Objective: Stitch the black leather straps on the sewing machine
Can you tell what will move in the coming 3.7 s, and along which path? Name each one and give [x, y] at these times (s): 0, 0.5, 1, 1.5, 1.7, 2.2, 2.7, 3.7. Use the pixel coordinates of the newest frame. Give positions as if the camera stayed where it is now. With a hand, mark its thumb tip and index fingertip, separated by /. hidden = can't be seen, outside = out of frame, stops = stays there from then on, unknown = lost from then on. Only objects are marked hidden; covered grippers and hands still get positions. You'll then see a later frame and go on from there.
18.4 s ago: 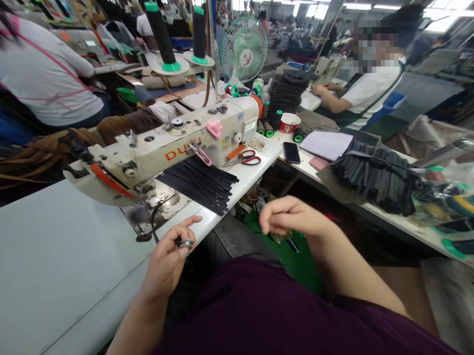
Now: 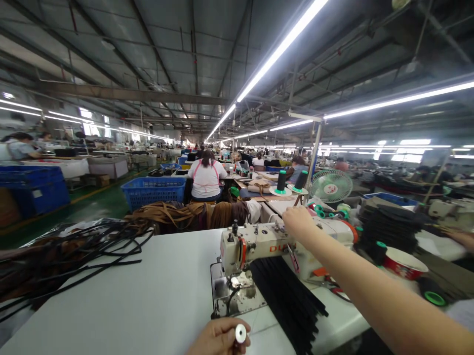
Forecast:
small silver bobbin: [241, 333] [242, 353] outside outside outside outside [217, 295] [210, 294]
pink thread snips: [294, 259] [294, 259] [296, 265] [292, 238] [287, 236] [286, 235] [251, 329] [236, 341]
left hand: [236, 332]/[246, 333] outside outside outside outside outside [216, 299]/[220, 292] [209, 294]/[214, 287]
right hand: [286, 222]/[283, 223] [300, 238]/[297, 235] [297, 262]/[297, 273] [296, 244]/[298, 246] [291, 240]/[294, 243] [292, 240]/[294, 246] [252, 330]/[262, 346] [239, 341]/outside

